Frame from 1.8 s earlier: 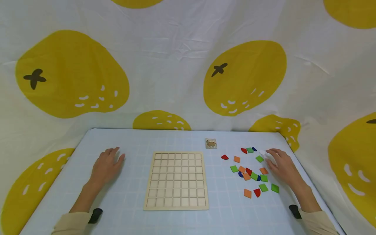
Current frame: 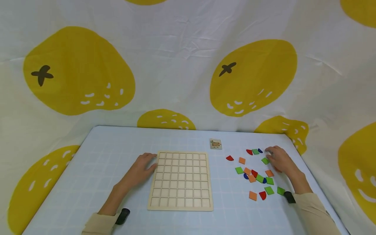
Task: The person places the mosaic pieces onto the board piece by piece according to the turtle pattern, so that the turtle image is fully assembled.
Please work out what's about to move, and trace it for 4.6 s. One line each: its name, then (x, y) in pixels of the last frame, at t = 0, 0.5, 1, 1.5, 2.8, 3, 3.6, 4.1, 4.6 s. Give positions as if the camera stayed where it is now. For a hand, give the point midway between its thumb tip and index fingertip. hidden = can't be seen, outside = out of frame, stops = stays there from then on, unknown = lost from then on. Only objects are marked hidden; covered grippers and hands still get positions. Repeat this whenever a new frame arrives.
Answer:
white round eye tile: (267, 153) (267, 153) (266, 154) (259, 152) (219, 149) (213, 148) (192, 150) (178, 154) (167, 158)
right hand: (267, 156) (267, 155) (267, 154) (259, 153) (219, 149) (213, 149) (191, 150) (177, 154) (166, 157)

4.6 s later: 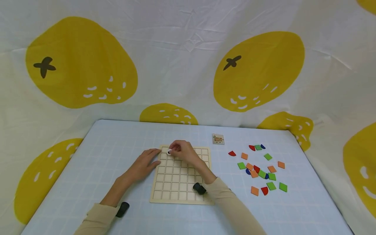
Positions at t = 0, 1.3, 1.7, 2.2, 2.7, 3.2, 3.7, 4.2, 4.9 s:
right hand: (168, 152) (164, 155) (171, 154) (188, 151) (207, 151) (224, 154) (237, 163) (239, 166) (234, 166)

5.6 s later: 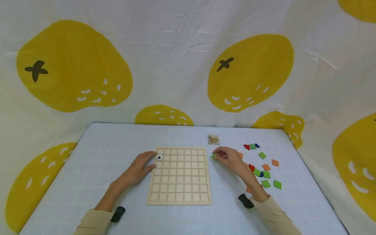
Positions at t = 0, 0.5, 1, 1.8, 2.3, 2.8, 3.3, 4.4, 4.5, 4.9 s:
green square tile: (214, 157) (199, 154) (184, 154) (163, 160) (159, 163) stops
right hand: (213, 157) (199, 154) (183, 155) (163, 160) (160, 162) (159, 164) (162, 163) (202, 154) (206, 153) (219, 152)

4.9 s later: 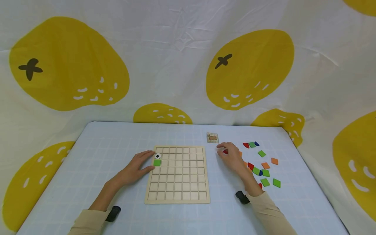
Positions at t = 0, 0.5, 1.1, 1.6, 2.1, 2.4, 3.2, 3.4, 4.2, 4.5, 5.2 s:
red quarter-circle tile: (226, 151) (226, 152) (226, 152) (220, 150) (206, 146) (197, 146) (177, 149) (171, 151) (165, 156) stops
right hand: (217, 150) (224, 153) (224, 153) (218, 153) (206, 148) (196, 148) (174, 148) (169, 152) (162, 155) (162, 155) (168, 154)

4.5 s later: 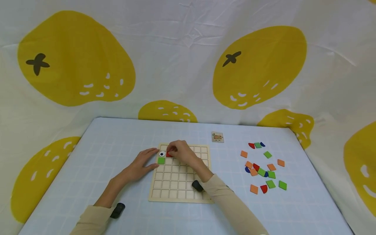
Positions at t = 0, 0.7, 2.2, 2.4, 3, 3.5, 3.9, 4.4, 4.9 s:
green square tile: (261, 172) (261, 172) (261, 172) (261, 172) (261, 172) (262, 171) (262, 172) (256, 166) (242, 160)
right hand: (166, 153) (172, 152) (228, 154) (235, 155) (254, 167) (260, 172) (260, 173) (254, 166) (242, 161)

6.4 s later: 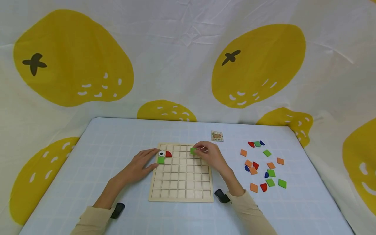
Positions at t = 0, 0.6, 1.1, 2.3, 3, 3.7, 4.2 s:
green square tile: (193, 151) (177, 155) (169, 160) stops
right hand: (192, 151) (175, 155) (169, 159) (177, 161) (204, 158) (239, 155) (258, 162)

